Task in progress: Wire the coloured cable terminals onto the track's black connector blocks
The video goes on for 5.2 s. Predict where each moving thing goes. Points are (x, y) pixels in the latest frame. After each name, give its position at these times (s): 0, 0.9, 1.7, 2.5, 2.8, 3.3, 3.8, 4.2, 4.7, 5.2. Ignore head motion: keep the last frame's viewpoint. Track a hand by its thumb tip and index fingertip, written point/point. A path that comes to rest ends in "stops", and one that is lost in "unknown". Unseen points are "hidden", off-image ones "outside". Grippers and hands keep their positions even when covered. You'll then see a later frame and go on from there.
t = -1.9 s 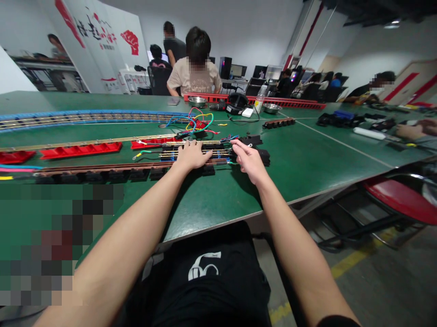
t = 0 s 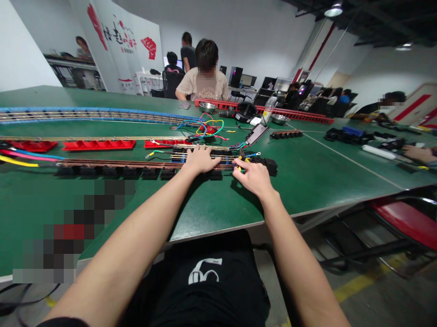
yellow-handled pliers: (239, 164) (243, 159) (252, 158) (252, 154) (249, 153) (242, 157) (236, 161) (235, 163) (240, 154) (248, 154)
slim black connector block: (256, 134) (260, 140) (263, 151) stops
right hand: (236, 169)/(234, 162) (246, 157)/(239, 153) (260, 148)/(254, 150) (252, 146)/(248, 146) (250, 146)/(245, 146) unknown

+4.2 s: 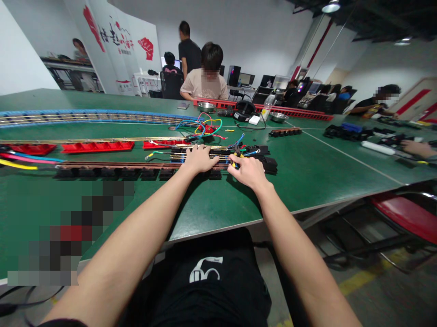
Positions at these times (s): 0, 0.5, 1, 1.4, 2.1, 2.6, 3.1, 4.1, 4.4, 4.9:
yellow-handled pliers: (234, 162) (238, 153) (246, 153) (250, 152) (256, 158) (264, 180) (253, 183) (247, 185) (254, 180) (256, 182)
right hand: (229, 166)/(229, 157) (235, 151)/(232, 148) (244, 142)/(243, 148) (267, 138)/(256, 148) (262, 148)/(254, 149) (279, 171)/(266, 172) (257, 179)/(248, 178) (241, 191)/(238, 183) (254, 178)/(248, 176) (268, 171)/(256, 172)

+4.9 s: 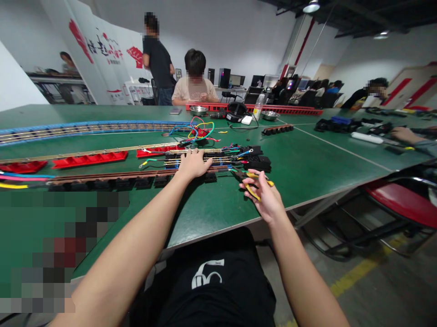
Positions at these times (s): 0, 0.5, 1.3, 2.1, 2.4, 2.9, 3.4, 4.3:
yellow-handled pliers: (250, 182) (253, 178) (250, 179) (239, 178) (240, 179) (249, 176) (253, 177) (248, 171)
wide black connector block: (262, 163) (262, 163) (262, 163) (266, 153) (266, 155) (263, 166) stops
left hand: (212, 159)/(205, 153) (212, 159)/(205, 152) (212, 159)/(205, 152) (212, 159)/(205, 153) (213, 159)/(205, 153) (212, 159)/(205, 152) (212, 159)/(205, 152) (214, 159)/(213, 159)
right hand: (260, 169)/(250, 171) (260, 174)/(251, 171) (256, 171)/(248, 167) (235, 192)/(229, 179) (234, 191)/(231, 180) (251, 174)/(247, 169) (272, 167)/(256, 170) (247, 174)/(243, 166)

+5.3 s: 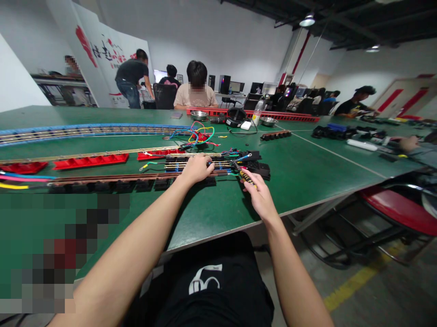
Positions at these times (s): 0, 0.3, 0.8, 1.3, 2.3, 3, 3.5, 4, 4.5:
yellow-handled pliers: (246, 177) (243, 180) (238, 182) (240, 183) (248, 181) (248, 179) (253, 174) (244, 149) (247, 159)
left hand: (213, 164)/(212, 163) (214, 164)/(212, 163) (213, 164)/(212, 163) (214, 164)/(212, 163) (214, 164)/(212, 163) (214, 164)/(212, 163) (213, 163)/(212, 164) (213, 163)/(208, 155) (213, 163)/(208, 157)
right hand: (245, 182)/(241, 170) (241, 189)/(237, 174) (237, 195)/(231, 180) (238, 188)/(235, 175) (254, 174)/(249, 171) (250, 175)/(247, 174) (257, 173)/(255, 167) (244, 146)/(243, 142) (248, 152)/(244, 155)

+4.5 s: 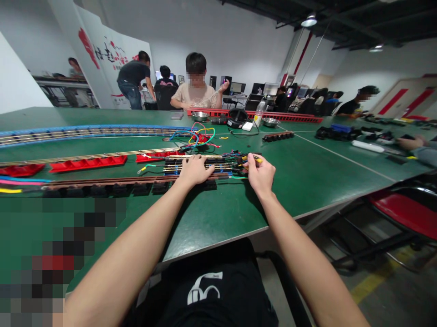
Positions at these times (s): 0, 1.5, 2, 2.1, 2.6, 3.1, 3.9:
yellow-handled pliers: (249, 162) (238, 164) (234, 171) (232, 172) (232, 174) (241, 164) (250, 165)
slim black connector block: hidden (253, 149) (247, 138) (244, 136) (247, 139) (251, 146) (253, 158)
right hand: (250, 154)/(246, 157) (237, 161)/(232, 161) (230, 174)/(225, 169) (228, 177)/(224, 171) (225, 177)/(225, 167) (237, 160)/(233, 159) (266, 157)/(254, 158)

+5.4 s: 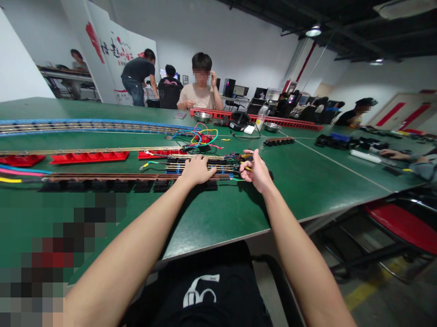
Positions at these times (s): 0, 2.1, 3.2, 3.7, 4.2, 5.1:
yellow-handled pliers: (247, 163) hidden (251, 165) (262, 190) (253, 185) (250, 186)
left hand: (216, 167)/(210, 159) (216, 167)/(209, 160) (216, 167)/(209, 160) (216, 167)/(209, 161) (215, 163)/(213, 165) (227, 179)/(221, 166)

